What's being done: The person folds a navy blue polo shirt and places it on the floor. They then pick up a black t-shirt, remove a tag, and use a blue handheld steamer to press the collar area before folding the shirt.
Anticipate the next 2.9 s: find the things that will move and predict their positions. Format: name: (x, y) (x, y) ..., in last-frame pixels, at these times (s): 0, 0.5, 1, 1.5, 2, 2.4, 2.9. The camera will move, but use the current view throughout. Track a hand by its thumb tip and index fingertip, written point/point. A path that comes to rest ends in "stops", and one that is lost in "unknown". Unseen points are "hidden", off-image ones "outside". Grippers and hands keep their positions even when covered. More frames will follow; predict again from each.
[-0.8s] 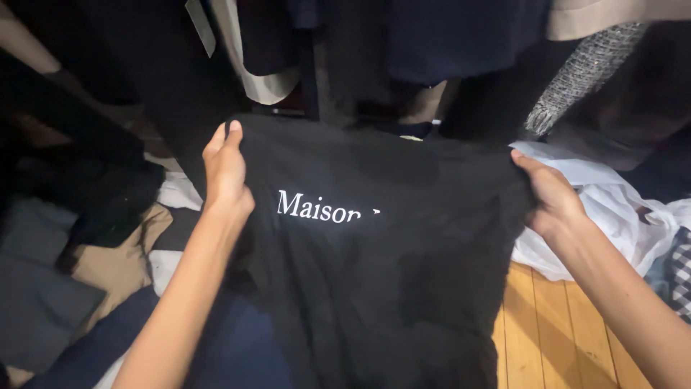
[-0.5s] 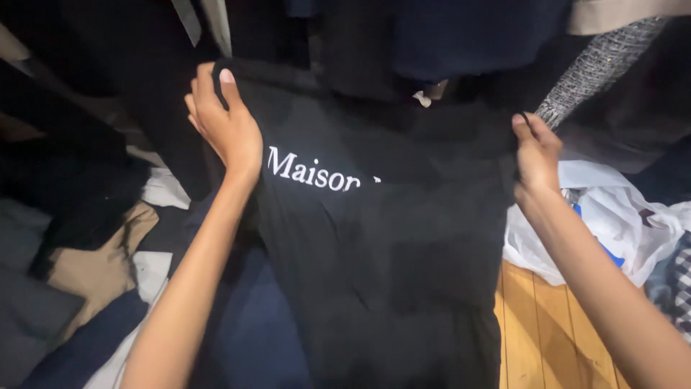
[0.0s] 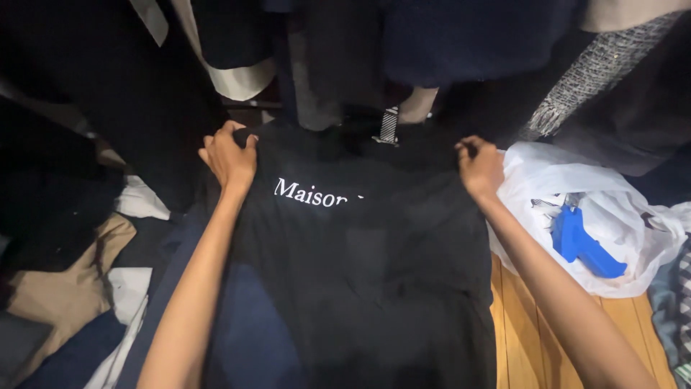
black t-shirt with white Maison print: (373, 265) (375, 267) (377, 287) (377, 287) (380, 299) (365, 305) (368, 308)
left hand: (253, 138)/(243, 134) (295, 143)/(283, 133) (283, 247)/(255, 217) (284, 308)/(263, 282) (281, 349)/(273, 322) (167, 350)/(165, 320) outside/(237, 388)
right hand: (459, 147)/(460, 143) (437, 159)/(439, 157) (358, 323)/(357, 272) (431, 350)/(428, 323) (474, 386)/(477, 386) outside/(514, 361) outside

